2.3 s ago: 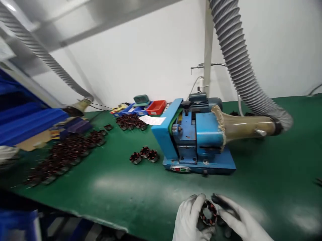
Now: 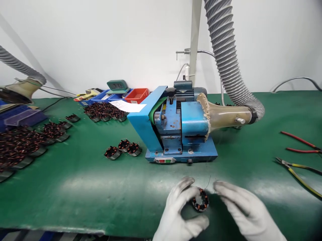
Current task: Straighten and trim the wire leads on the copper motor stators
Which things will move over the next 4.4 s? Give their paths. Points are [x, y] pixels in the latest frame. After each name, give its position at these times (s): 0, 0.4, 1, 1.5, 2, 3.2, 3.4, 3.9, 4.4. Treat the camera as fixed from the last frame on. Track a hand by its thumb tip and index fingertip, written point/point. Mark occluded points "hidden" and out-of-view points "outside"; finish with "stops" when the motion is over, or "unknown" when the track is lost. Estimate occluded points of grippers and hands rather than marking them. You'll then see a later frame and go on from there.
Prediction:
copper-wound motor stator: [200, 200] [202, 204] [208, 207] [211, 204] [214, 206] [213, 205] [203, 206] [203, 210] [208, 207]
left hand: [199, 218]/[198, 195] [204, 215]/[203, 192] outside/[209, 175] [207, 210]/[213, 204] [205, 210]/[215, 210] [205, 209]/[215, 205] [205, 213]/[207, 192] [211, 219]/[206, 192] [208, 227]/[217, 214]
right hand: [226, 197]/[215, 188] [218, 200]/[209, 197] [213, 218]/[197, 190] [212, 201]/[217, 215] [231, 192]/[229, 193] [220, 203]/[215, 209] [218, 200]/[212, 199] [227, 204]/[220, 209] [228, 203]/[223, 208]

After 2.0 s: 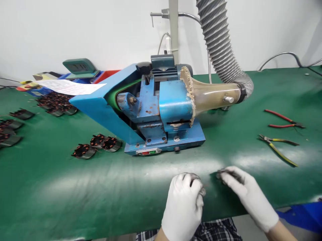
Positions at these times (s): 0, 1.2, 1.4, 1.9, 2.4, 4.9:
copper-wound motor stator: [202, 190] [201, 190] [192, 192] [191, 196] [196, 195] [206, 195]
yellow-handled wire cutters: [277, 147] [277, 147] [277, 147] [277, 147] [277, 147] [228, 212]
left hand: [193, 195]/[203, 194] [193, 195]/[203, 190] [193, 199]/[194, 179] [200, 203]/[194, 179] [196, 214]/[204, 201] [202, 193]/[209, 196]
right hand: [218, 175]/[217, 175] [208, 187]/[204, 192] [206, 185]/[200, 184] [214, 189]/[208, 195] [216, 188]/[210, 194] [227, 229]/[214, 208]

